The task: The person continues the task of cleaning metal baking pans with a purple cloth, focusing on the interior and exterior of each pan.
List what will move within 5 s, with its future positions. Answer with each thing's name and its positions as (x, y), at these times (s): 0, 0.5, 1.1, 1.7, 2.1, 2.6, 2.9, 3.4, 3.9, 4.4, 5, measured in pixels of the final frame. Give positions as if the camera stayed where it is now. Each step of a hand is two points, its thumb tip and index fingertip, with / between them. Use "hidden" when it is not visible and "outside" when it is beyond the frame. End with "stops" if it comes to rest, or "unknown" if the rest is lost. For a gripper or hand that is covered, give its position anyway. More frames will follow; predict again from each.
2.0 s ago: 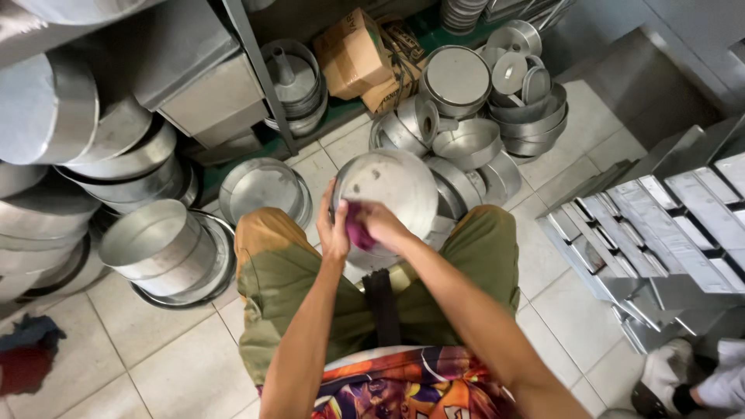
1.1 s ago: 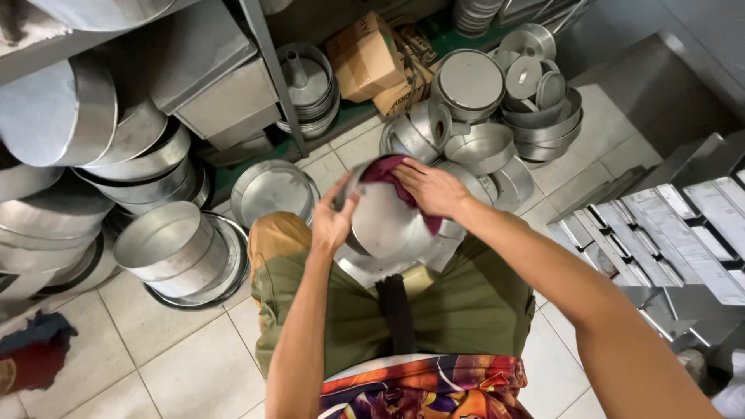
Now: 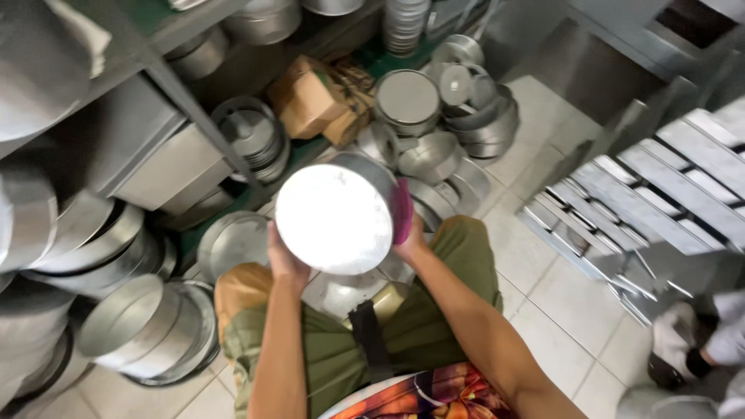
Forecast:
purple cloth: (402, 212) (402, 216) (363, 242) (358, 219) (342, 268) (361, 214) (343, 269) (357, 253) (382, 251) (399, 224) (306, 218)
deep round metal pan with dark spots: (338, 215) (328, 236) (333, 247) (325, 210) (350, 200) (332, 210) (350, 202) (340, 204) (347, 195) (328, 230) (350, 231)
left hand: (274, 215)/(297, 211) (289, 229)/(275, 221) (327, 238)/(305, 248) (289, 238)/(275, 214) (322, 225)/(287, 212) (294, 232)/(280, 223) (324, 233)/(293, 224) (336, 247)/(294, 226) (324, 247)/(310, 220) (280, 251)/(290, 246) (293, 248)/(306, 250)
right hand: (404, 194)/(393, 200) (372, 219)/(365, 202) (352, 275)/(356, 258) (355, 251)/(363, 240) (320, 234)/(318, 237) (345, 236)/(354, 231) (323, 221)/(317, 230) (342, 213)/(320, 219) (408, 195)/(391, 205) (420, 180)/(405, 193) (310, 260)/(292, 234)

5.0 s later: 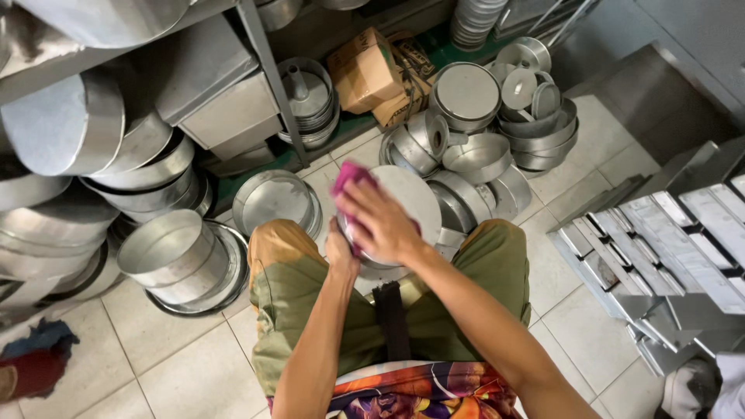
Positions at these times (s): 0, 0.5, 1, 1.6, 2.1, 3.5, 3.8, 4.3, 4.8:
purple cloth: (355, 192) (365, 208) (363, 188) (426, 232) (416, 241) (397, 241) (407, 196) (421, 219) (422, 222)
deep round metal pan with dark spots: (391, 214) (382, 220) (371, 219) (372, 207) (411, 207) (393, 212) (392, 230) (347, 185) (257, 187)
left hand: (335, 219)/(343, 224) (331, 219)/(352, 233) (342, 216)/(356, 229) (319, 214)/(336, 213) (363, 218)/(353, 213) (359, 236)/(342, 195) (361, 237)/(351, 207) (332, 197)/(302, 170) (230, 198)/(232, 215)
right hand: (351, 233)/(339, 204) (351, 233)/(345, 210) (357, 225)/(352, 207) (422, 186)/(398, 191) (405, 226)/(417, 226) (388, 252)/(393, 250) (407, 224)/(397, 210) (429, 208)/(425, 209) (435, 210)/(424, 214)

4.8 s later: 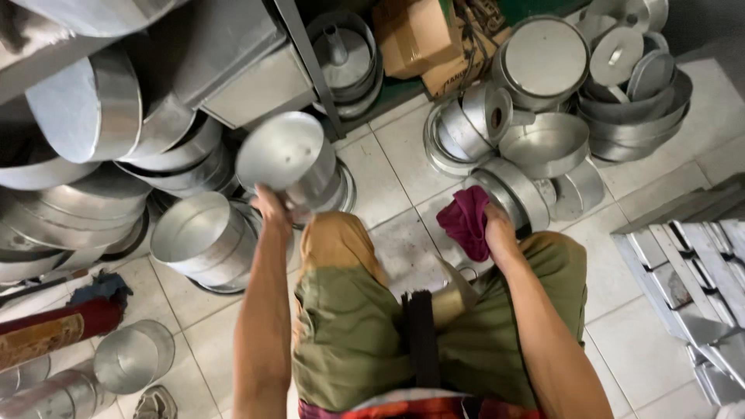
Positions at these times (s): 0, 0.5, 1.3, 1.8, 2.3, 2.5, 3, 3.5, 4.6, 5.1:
purple cloth: (466, 221) (458, 228) (467, 212) (448, 213) (429, 214) (418, 217) (439, 220) (501, 214) (497, 198) (479, 185)
deep round metal pan with dark spots: (287, 161) (305, 186) (313, 178) (298, 179) stops
shallow round metal pan: (544, 144) (544, 144) (544, 144) (544, 144) (538, 141) (552, 145) (538, 112) (388, 145) (441, 199) (431, 206)
left hand: (257, 181)/(260, 195) (301, 215)/(304, 216) (340, 165)/(340, 164) (524, 185)/(520, 176) (534, 180)/(535, 168) (545, 169)/(544, 167) (486, 119)/(491, 122) (347, 184)/(355, 177) (381, 210)/(396, 216) (362, 210)/(391, 202)
right hand: (483, 210)/(469, 211) (471, 216)/(462, 219) (454, 206)/(454, 206) (415, 239)/(423, 226) (441, 233)/(443, 223) (421, 240)/(416, 221) (437, 216)/(440, 208) (538, 208)/(529, 198) (505, 173)/(490, 182) (488, 178)/(483, 165)

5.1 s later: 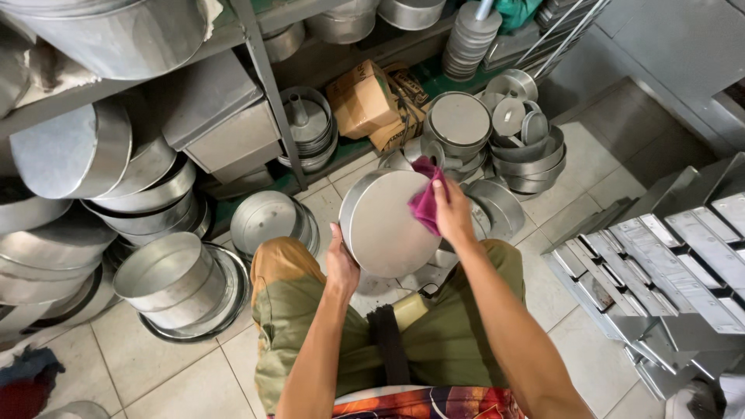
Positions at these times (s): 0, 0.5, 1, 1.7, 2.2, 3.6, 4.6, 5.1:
purple cloth: (427, 198) (349, 212) (361, 218) (416, 186) (369, 203) (392, 189) (406, 172) (432, 217)
shallow round metal pan: (391, 222) (388, 216) (390, 225) (375, 217) (391, 217) (389, 215) (390, 201) (388, 209)
left hand: (333, 228)/(357, 222) (335, 226)/(358, 220) (346, 226)/(365, 229) (319, 227)/(340, 216) (335, 223)/(353, 215) (370, 202)/(367, 229) (359, 203)/(355, 232) (332, 205)/(337, 235)
right hand: (433, 189)/(428, 184) (340, 238)/(333, 215) (347, 250)/(339, 227) (391, 204)/(399, 177) (384, 214)/(389, 187) (390, 220)/(381, 200) (414, 204)/(401, 186) (445, 196)/(433, 186)

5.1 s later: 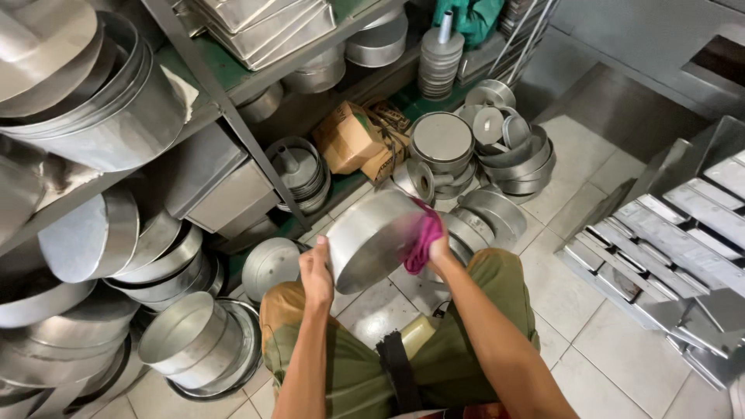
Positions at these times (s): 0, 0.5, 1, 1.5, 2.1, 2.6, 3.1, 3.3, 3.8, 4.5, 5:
purple cloth: (423, 239) (420, 218) (397, 212) (383, 224) (377, 233) (444, 245) (413, 221) (400, 195) (381, 221) (375, 215) (378, 222)
shallow round metal pan: (375, 240) (385, 228) (375, 238) (367, 249) (362, 253) (384, 239) (385, 247) (379, 237) (366, 243) (372, 248) (373, 251)
left hand: (323, 246)/(332, 273) (362, 222)/(361, 242) (353, 235)/(349, 255) (340, 238)/(350, 259) (336, 244)/(341, 271) (313, 233)/(317, 238) (359, 233)/(357, 264) (336, 230)/(353, 262) (337, 223)/(367, 241) (347, 221)/(366, 226) (362, 239)/(355, 255)
right hand: (431, 217)/(419, 209) (412, 208)/(409, 207) (393, 206)/(382, 201) (384, 217)/(378, 205) (382, 225)/(373, 221) (441, 207)/(428, 208) (414, 201)/(417, 217) (408, 208)/(399, 202) (371, 245)/(362, 221) (361, 251)/(357, 225) (368, 247)/(364, 218)

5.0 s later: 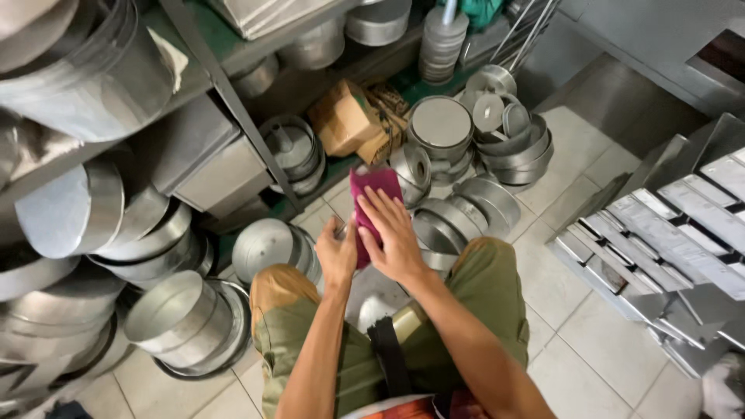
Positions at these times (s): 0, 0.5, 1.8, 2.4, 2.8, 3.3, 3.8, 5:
purple cloth: (375, 200) (417, 208) (424, 187) (369, 202) (345, 256) (365, 244) (394, 195) (358, 241)
shallow round metal pan: (367, 230) (376, 211) (372, 217) (401, 222) (371, 213) (385, 211) (367, 224) (377, 204)
left hand: (356, 217)/(349, 234) (329, 215)/(341, 221) (336, 239)/(323, 211) (348, 231)/(346, 210) (323, 229)/(321, 206) (351, 222)/(346, 197) (338, 206)/(337, 190) (335, 211)/(332, 188)
right hand: (363, 225)/(360, 196) (429, 189)/(413, 195) (440, 179)/(452, 174) (368, 211)/(373, 194) (347, 259)/(344, 258) (360, 233)/(355, 223) (392, 220)/(387, 213) (346, 224)/(335, 214)

